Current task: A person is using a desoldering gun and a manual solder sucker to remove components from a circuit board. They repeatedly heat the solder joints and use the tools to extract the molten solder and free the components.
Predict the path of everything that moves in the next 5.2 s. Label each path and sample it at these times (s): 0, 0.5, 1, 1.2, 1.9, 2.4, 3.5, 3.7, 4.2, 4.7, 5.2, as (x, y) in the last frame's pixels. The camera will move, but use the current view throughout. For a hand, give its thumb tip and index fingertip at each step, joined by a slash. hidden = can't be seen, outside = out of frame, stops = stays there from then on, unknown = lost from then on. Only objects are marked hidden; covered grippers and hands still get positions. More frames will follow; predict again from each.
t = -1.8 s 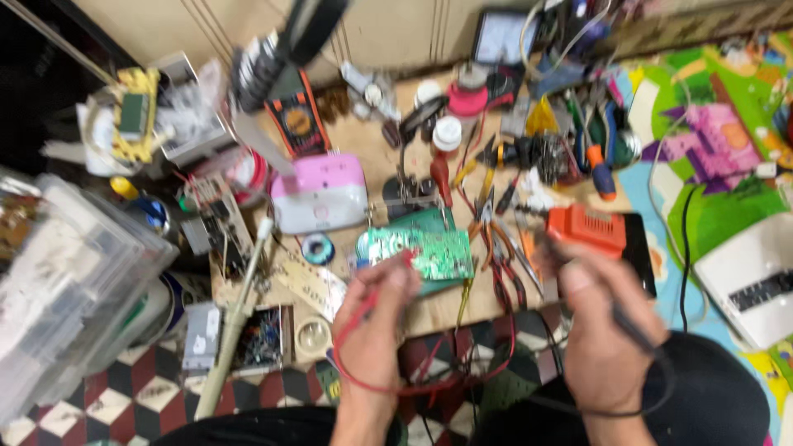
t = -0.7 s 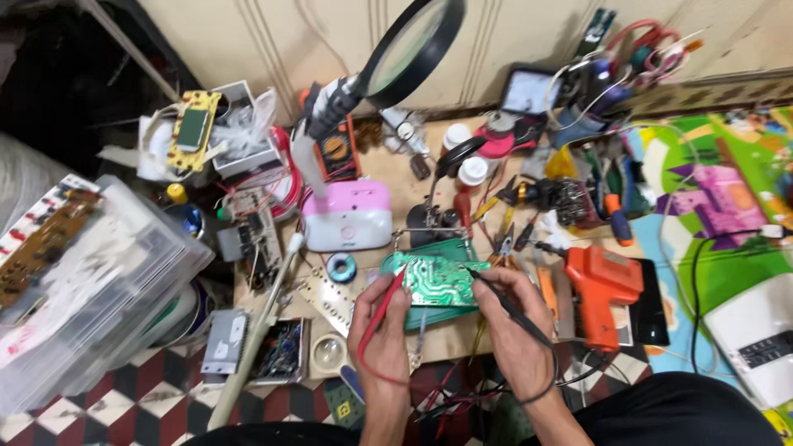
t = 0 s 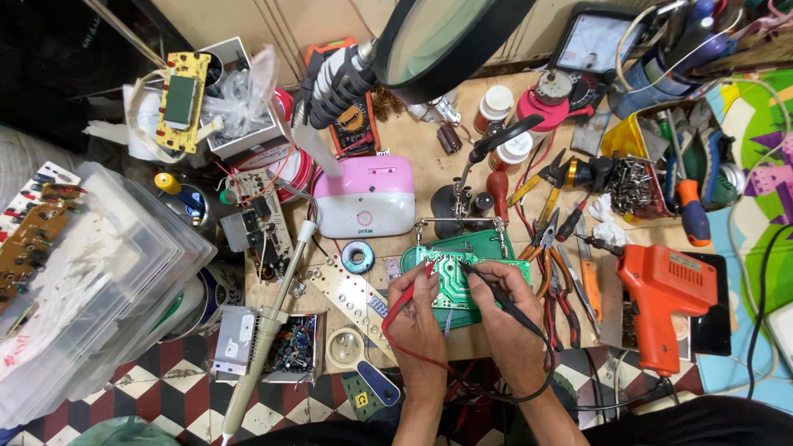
black multimeter probe: (499, 295) (484, 292) (480, 292) (480, 292) (479, 292) (478, 291) (476, 289) (479, 287) (492, 284) (501, 284) (500, 285)
left hand: (417, 280)/(425, 269) (418, 279)/(422, 266) (416, 279)/(421, 267) (417, 278)/(423, 267) (416, 278)/(423, 267) (421, 279)/(425, 267) (433, 270)/(435, 262) (434, 269)/(436, 261) (426, 281)/(430, 269) stops
right hand: (473, 279)/(474, 268) (460, 278)/(461, 266) (458, 279)/(460, 267) (459, 280)/(459, 268) (458, 280)/(458, 267) (457, 281)/(458, 267) (455, 277)/(458, 265) (457, 272)/(458, 265) (462, 271)/(461, 269) stops

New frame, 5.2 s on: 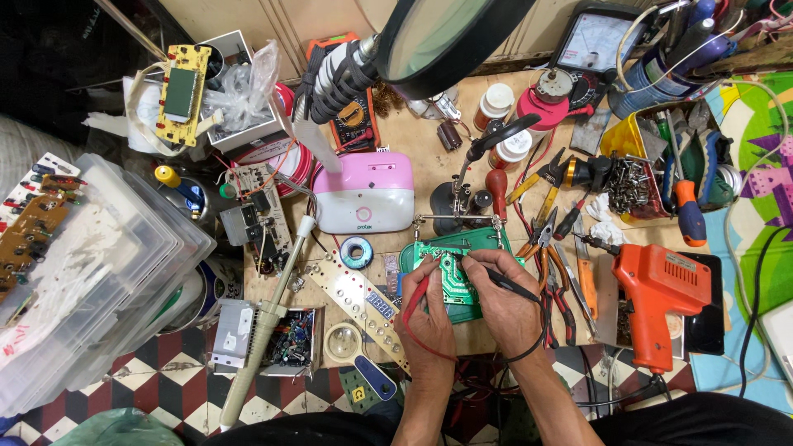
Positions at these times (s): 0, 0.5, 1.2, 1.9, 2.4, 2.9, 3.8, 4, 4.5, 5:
black multimeter probe: (502, 280) (503, 279) (502, 269) (495, 262) (496, 261) (500, 259) (498, 258) (498, 259) (500, 266) (499, 259)
right hand: (468, 262)/(465, 262) (470, 261)/(467, 260) (468, 252)/(465, 254) (463, 250)/(459, 257) stops

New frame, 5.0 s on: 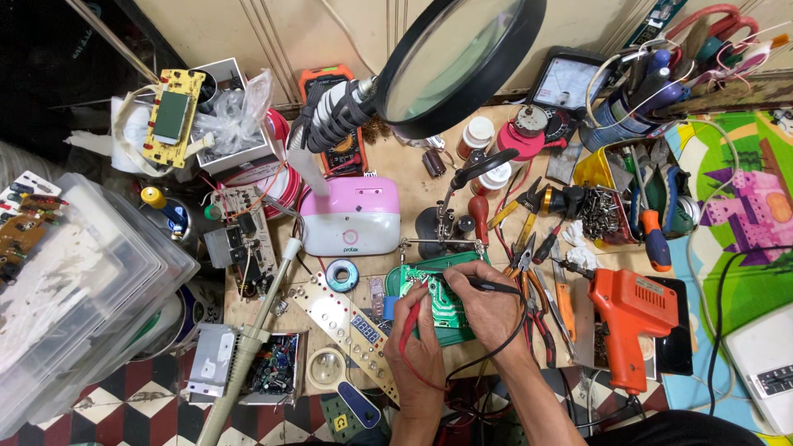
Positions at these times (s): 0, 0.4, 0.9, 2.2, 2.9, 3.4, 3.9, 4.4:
black multimeter probe: (482, 284) (483, 284) (483, 283) (485, 284) (483, 285) (480, 287) (478, 289) (466, 286)

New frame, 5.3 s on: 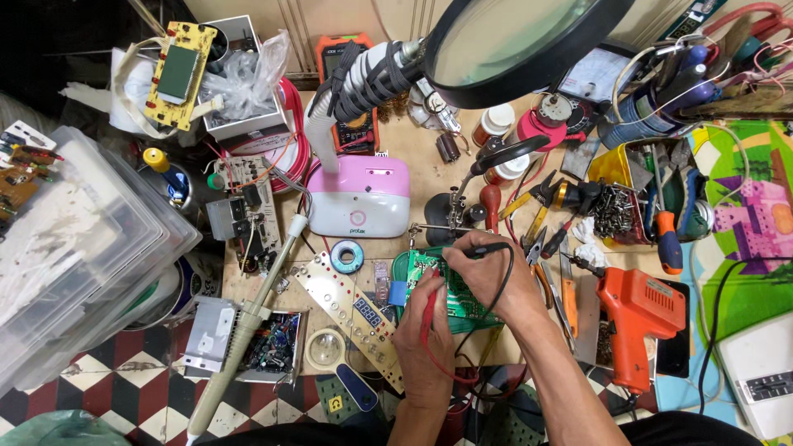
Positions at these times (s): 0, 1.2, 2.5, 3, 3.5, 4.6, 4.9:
black multimeter probe: (477, 250) (479, 269) (506, 295) (512, 295) (513, 294) (501, 287) (503, 286)
right hand: (448, 250)/(452, 263) (452, 260)/(452, 268) (472, 274)/(470, 270) (476, 273)/(474, 269) (478, 273)/(476, 270) (471, 270)/(467, 273) (471, 269)/(467, 273)

